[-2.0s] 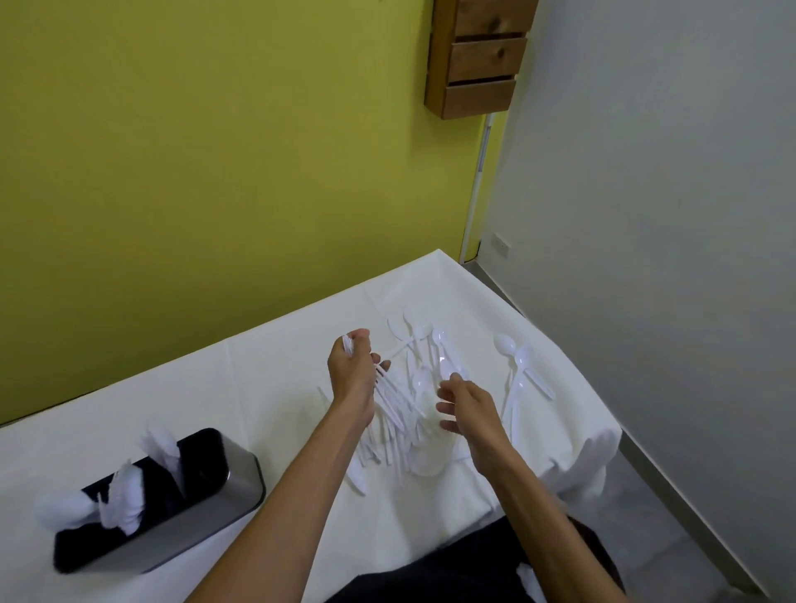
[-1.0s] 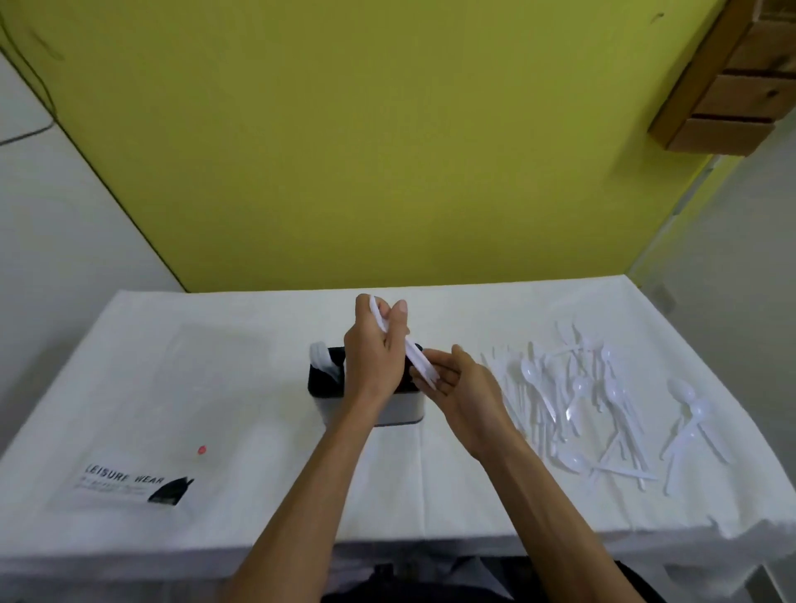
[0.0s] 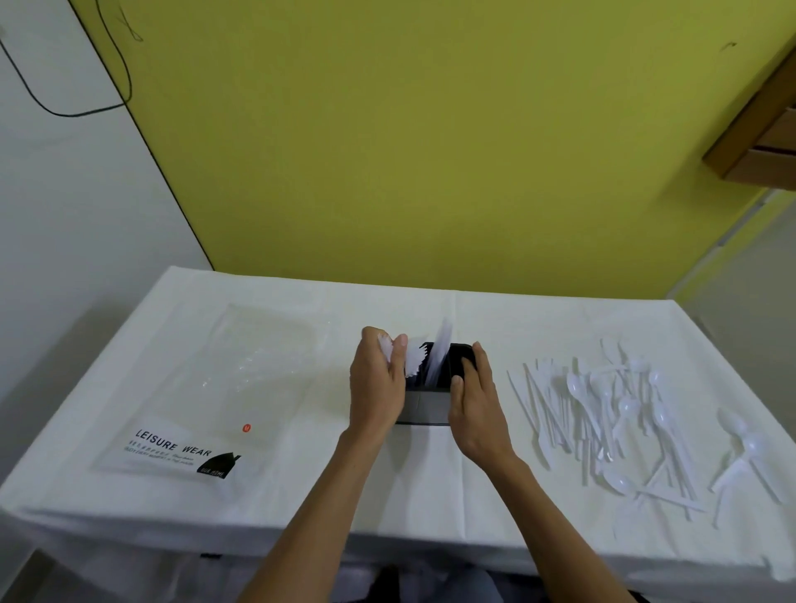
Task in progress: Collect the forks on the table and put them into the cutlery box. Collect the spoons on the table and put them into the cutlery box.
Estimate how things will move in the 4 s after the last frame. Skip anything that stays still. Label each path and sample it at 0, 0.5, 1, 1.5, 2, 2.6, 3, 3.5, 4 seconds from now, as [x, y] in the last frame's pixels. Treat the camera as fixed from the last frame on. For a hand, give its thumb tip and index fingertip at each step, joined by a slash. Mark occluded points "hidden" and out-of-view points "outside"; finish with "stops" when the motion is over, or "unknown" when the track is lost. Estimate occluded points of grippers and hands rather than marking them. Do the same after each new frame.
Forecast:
bunch of white plastic spoons: hidden hidden hidden hidden hidden hidden hidden [605, 401] [560, 385]
left hand: [399, 334]/[388, 350] [403, 365]/[400, 365] [407, 368]/[401, 357] [415, 362]/[410, 325] [532, 404]/[542, 392] [622, 480]/[634, 463] [600, 436]/[614, 436] [610, 387]/[609, 393] [567, 374]/[563, 368]
right hand: [460, 375]/[462, 354] [460, 375]/[457, 357] [460, 375]/[452, 363] [459, 375]/[450, 368] [576, 423]/[564, 405] [640, 475]/[637, 469] [668, 474]/[668, 465] [623, 425]/[622, 432] [618, 422]/[631, 438]

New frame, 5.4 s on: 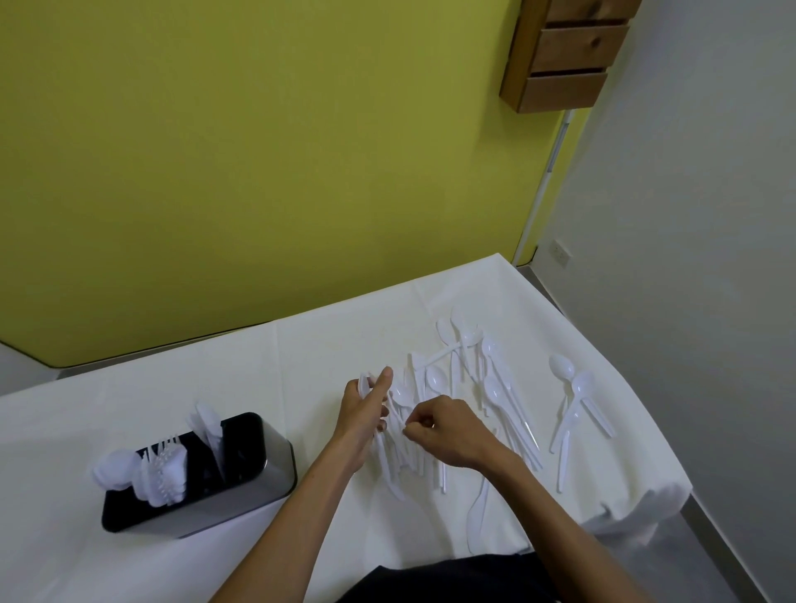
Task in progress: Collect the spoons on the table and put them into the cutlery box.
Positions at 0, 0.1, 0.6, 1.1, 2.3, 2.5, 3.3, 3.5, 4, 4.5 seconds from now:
bunch of white plastic spoons: [381, 414] [385, 411] [377, 426] [389, 424] [424, 395] [405, 409] [124, 443] outside [53, 482] [107, 499]
left hand: [388, 367]/[380, 381] [387, 371]/[385, 383] [373, 387]/[375, 392] [377, 393]/[386, 390] [432, 366]/[430, 373] [398, 353]/[399, 364] [72, 383]/[100, 404] outside [51, 449]/[69, 458] [121, 443]/[93, 435]
right hand: [411, 427]/[410, 437] [411, 428]/[410, 443] [433, 422]/[441, 424] [458, 417]/[469, 413] [428, 418]/[437, 419] [457, 394]/[455, 402] [262, 426]/[248, 414] [223, 457]/[225, 415] stops

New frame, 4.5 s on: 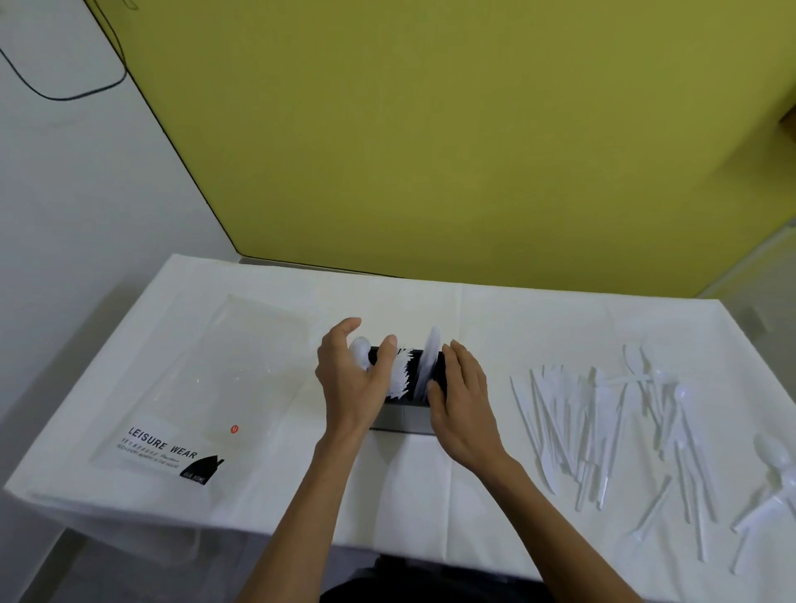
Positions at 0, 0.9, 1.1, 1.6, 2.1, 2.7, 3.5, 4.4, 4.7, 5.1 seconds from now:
bunch of white plastic spoons: hidden hidden hidden [735, 458] [651, 442] [659, 431] [645, 430] [618, 414] [579, 420] [573, 416]
left hand: [388, 338]/[362, 322] [638, 465]/[646, 461] [663, 472]/[669, 470] [716, 444]/[679, 430] [662, 404]/[677, 401] [666, 404]/[659, 409] [667, 398]/[650, 405] [659, 389]/[624, 387] [582, 373]/[573, 373] [580, 373]/[584, 368]
right hand: [437, 381]/[447, 348] [717, 492]/[722, 486] [759, 514]/[785, 529] [741, 497]/[737, 505] outside [688, 465]/[672, 469] [669, 437]/[658, 443] [638, 440]/[641, 446] [656, 393]/[656, 399] [644, 402]/[644, 414]

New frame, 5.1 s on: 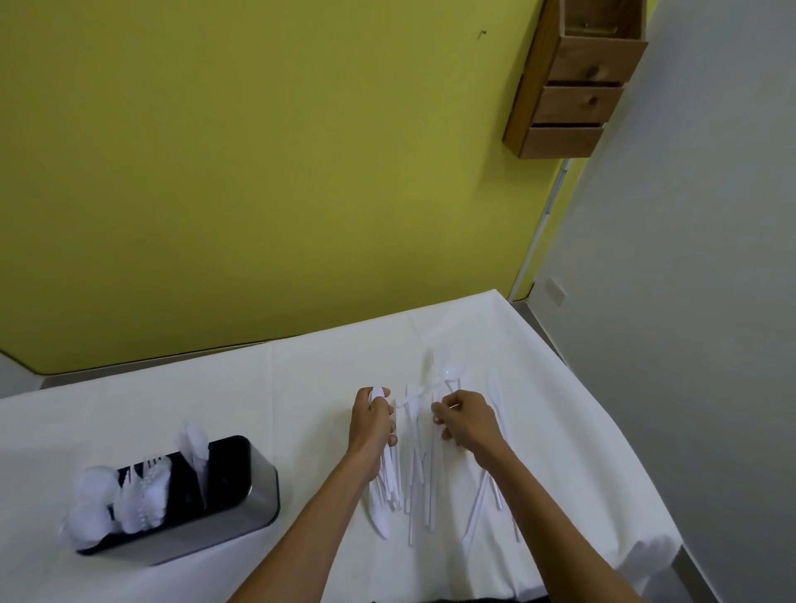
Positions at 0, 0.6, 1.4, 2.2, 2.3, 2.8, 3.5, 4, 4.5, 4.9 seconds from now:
bunch of white plastic spoons: [387, 448] [383, 450] [404, 443] [358, 451] [339, 453] [117, 449] outside [39, 459] [61, 472] [76, 481]
left hand: [381, 402]/[388, 394] [373, 379]/[383, 397] [414, 370]/[406, 387] [330, 397]/[344, 403] [314, 391]/[325, 407] [46, 373]/[68, 403] outside [17, 433]/[43, 442] [90, 466]/[127, 447] [100, 479]/[131, 450]
right hand: [439, 409]/[443, 420] [428, 403]/[430, 407] [432, 427]/[446, 423] [369, 455]/[365, 459] [353, 459]/[346, 464] [191, 454]/[171, 441] [162, 492]/[159, 466] [167, 490]/[162, 468] [172, 491]/[160, 471] [173, 492]/[158, 473]

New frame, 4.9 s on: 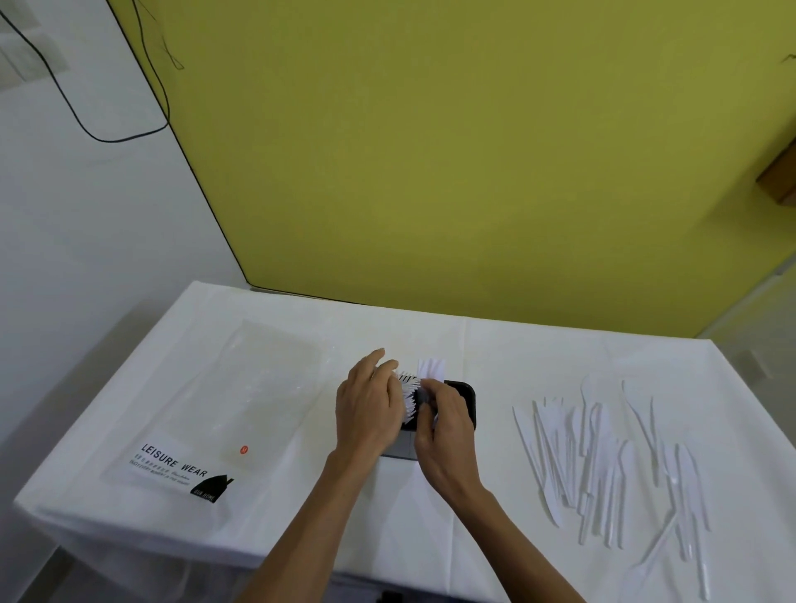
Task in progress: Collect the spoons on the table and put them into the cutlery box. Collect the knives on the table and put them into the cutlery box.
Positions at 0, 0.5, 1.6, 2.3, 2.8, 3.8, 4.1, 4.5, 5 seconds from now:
bunch of white plastic knives: hidden hidden [578, 466] [519, 457] [527, 446] [522, 447] [518, 443] [542, 437] [525, 449]
left hand: [388, 374]/[393, 362] [438, 363]/[437, 355] [561, 453]/[567, 456] [541, 433]/[531, 451] [542, 432]/[540, 443] [531, 428]/[530, 439] [528, 424]/[526, 430] [554, 421]/[538, 430] [530, 437]/[529, 427]
right hand: [426, 405]/[419, 387] [464, 396]/[453, 379] [581, 467]/[582, 469] [550, 477]/[562, 497] [570, 467]/[586, 475] [556, 446]/[584, 450] [567, 463]/[583, 455] [548, 459]/[558, 475] [587, 444]/[601, 452]

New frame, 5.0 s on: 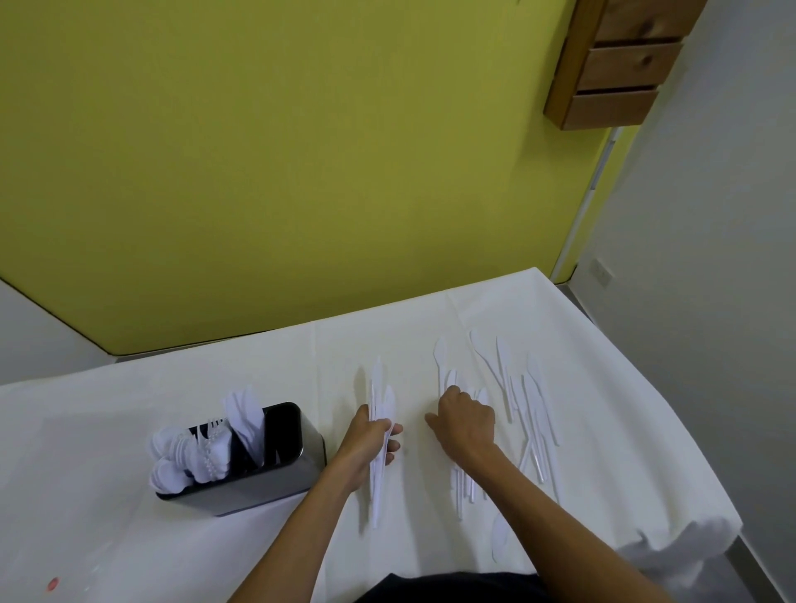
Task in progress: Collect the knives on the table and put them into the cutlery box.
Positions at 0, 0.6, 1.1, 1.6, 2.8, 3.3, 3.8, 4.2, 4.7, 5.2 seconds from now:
bunch of white plastic knives: [379, 441] [386, 433] [420, 400] [392, 385] [230, 410] [243, 421] stops
bunch of white plastic knives: hidden hidden [463, 443] [463, 443] [463, 443] [463, 443] [459, 431] [453, 415] [428, 412] [403, 441]
white plastic knife: hidden hidden hidden hidden [482, 428] [482, 428] [482, 428] [482, 428] [482, 428] [451, 430]
left hand: [385, 426]/[386, 414] [405, 402]/[399, 408] [440, 412]/[428, 392] [403, 333]/[403, 358] [250, 389]/[232, 400] [258, 389]/[233, 373] [398, 392]/[400, 379] [429, 429]/[428, 420] [438, 405]/[439, 419] [411, 400]/[408, 408]
right hand: [438, 410]/[451, 414] [415, 440]/[416, 454] [440, 336]/[425, 353] [484, 347]/[456, 360] [289, 428]/[274, 400] [288, 427]/[261, 403] [436, 424]/[455, 430] [461, 454]/[478, 456] [436, 447]/[444, 428] [457, 442]/[463, 448]

